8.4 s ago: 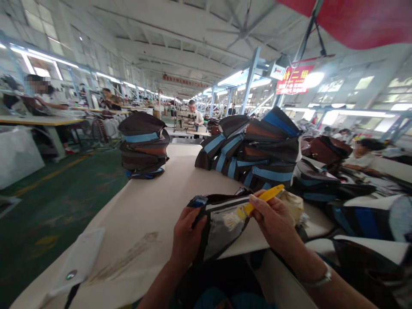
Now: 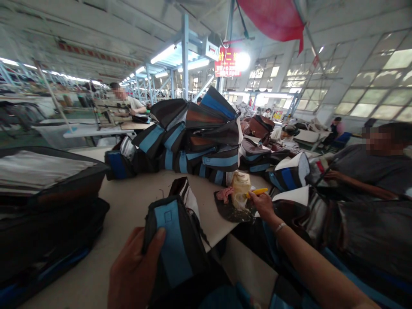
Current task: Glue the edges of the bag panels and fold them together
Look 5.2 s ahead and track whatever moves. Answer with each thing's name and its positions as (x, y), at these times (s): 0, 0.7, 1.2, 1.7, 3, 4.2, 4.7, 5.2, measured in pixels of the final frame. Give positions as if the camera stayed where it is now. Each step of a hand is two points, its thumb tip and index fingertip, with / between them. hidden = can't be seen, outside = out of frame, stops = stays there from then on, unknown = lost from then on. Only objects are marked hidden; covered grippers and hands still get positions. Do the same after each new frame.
yellow glue brush: (256, 192) (225, 194) (223, 194) (245, 172) (185, 202) (253, 201) (275, 203) (261, 215)
black pouch with teal stripe: (177, 236) (197, 242) (195, 243) (197, 241) (155, 282) (156, 239) (159, 235) (182, 236)
left hand: (160, 233)/(159, 237) (201, 241)/(204, 227) (196, 238)/(199, 225) (192, 244)/(207, 219) (142, 257)/(152, 241) (119, 226)/(114, 210) (197, 220)/(201, 218) (178, 269)/(164, 242)
right hand: (250, 193)/(251, 200) (215, 208)/(216, 209) (217, 205)/(217, 205) (226, 179)/(228, 185) (171, 205)/(176, 212) (251, 194)/(253, 200) (276, 197)/(275, 202) (256, 210)/(260, 213)

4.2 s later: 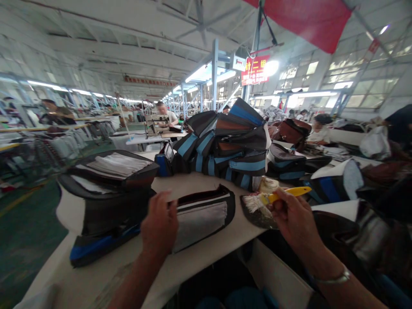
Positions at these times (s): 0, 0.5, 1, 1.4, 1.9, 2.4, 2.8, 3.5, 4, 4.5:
yellow glue brush: (278, 197) (302, 201) (286, 209) (248, 203) (227, 202) (235, 194) (222, 204) (239, 198) (216, 201) (216, 187)
black pouch with teal stripe: (196, 216) (197, 217) (214, 220) (211, 219) (208, 222) (211, 216) (210, 215) (197, 221) (197, 229) (196, 231)
left hand: (174, 201)/(170, 191) (226, 211)/(230, 210) (212, 244)/(201, 221) (216, 231)/(219, 233) (207, 229)/(210, 235) (214, 227)/(220, 220) (217, 228)/(223, 221) (193, 242)/(180, 235) (196, 229)/(200, 221) (195, 228)/(196, 222)
right hand: (276, 189)/(279, 196) (302, 195)/(303, 200) (281, 204)/(285, 208) (240, 200)/(240, 205) (224, 204)/(225, 209) (224, 197)/(225, 201) (219, 207)/(221, 209) (234, 196)/(235, 198) (208, 198)/(210, 203) (208, 186)/(209, 190)

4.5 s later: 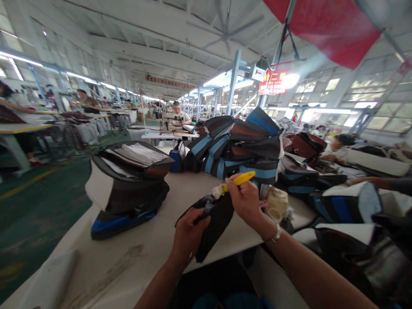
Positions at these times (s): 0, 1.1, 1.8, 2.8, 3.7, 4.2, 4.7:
yellow glue brush: (234, 183) (219, 182) (233, 176) (243, 167) (261, 170) (243, 185) (247, 178)
black pouch with teal stripe: (209, 221) (214, 224) (217, 224) (220, 209) (231, 201) (218, 228) (223, 213)
right hand: (228, 181)/(228, 185) (208, 187)/(213, 179) (217, 178)/(227, 170) (231, 165)/(240, 161) (250, 166)/(258, 163) (233, 181)/(240, 179) (237, 175)/(243, 172)

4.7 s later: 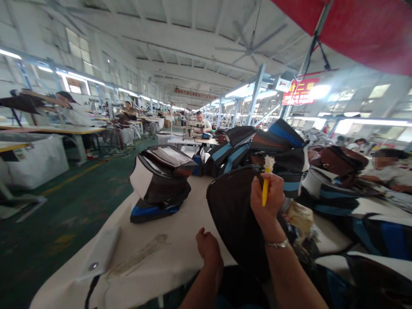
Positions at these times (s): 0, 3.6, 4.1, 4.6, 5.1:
yellow glue brush: (267, 181) (310, 221) (307, 227) (315, 221) (330, 211)
black pouch with teal stripe: (239, 216) (223, 181) stops
black and brown pouch with white lining: (166, 161) hidden hidden (252, 235) (258, 249)
right hand: (257, 178)/(262, 176) (302, 215)/(304, 221) (298, 222)/(299, 225) unknown

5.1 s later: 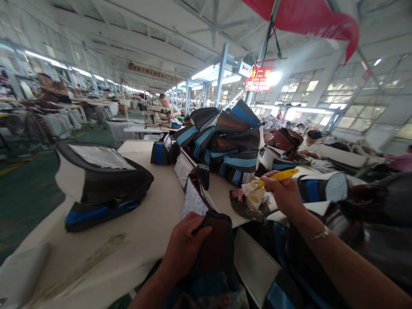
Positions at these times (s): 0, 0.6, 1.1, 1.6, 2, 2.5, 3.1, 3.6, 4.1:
yellow glue brush: (273, 179) (238, 191) (247, 192) (244, 186) (211, 182) (210, 173) (201, 224) (213, 190) (196, 183)
black and brown pouch with white lining: (206, 227) (210, 227) (212, 226) (209, 223) (208, 224) (208, 224) (176, 242) (177, 240) (181, 239)
left hand: (209, 227)/(210, 233) (215, 223)/(217, 229) (215, 221)/(217, 225) (220, 226)/(222, 224) (225, 229)/(226, 233) (220, 233)/(222, 230) (162, 249)/(161, 235) (166, 228)/(170, 219) (168, 223)/(169, 216)
right hand: (263, 179)/(262, 183) (227, 198)/(227, 202) (238, 201)/(240, 206) (236, 193)/(237, 198) (215, 198)/(223, 200) (216, 188)/(220, 190) (203, 213)/(204, 223) (204, 186)/(207, 189) (188, 183)/(187, 191)

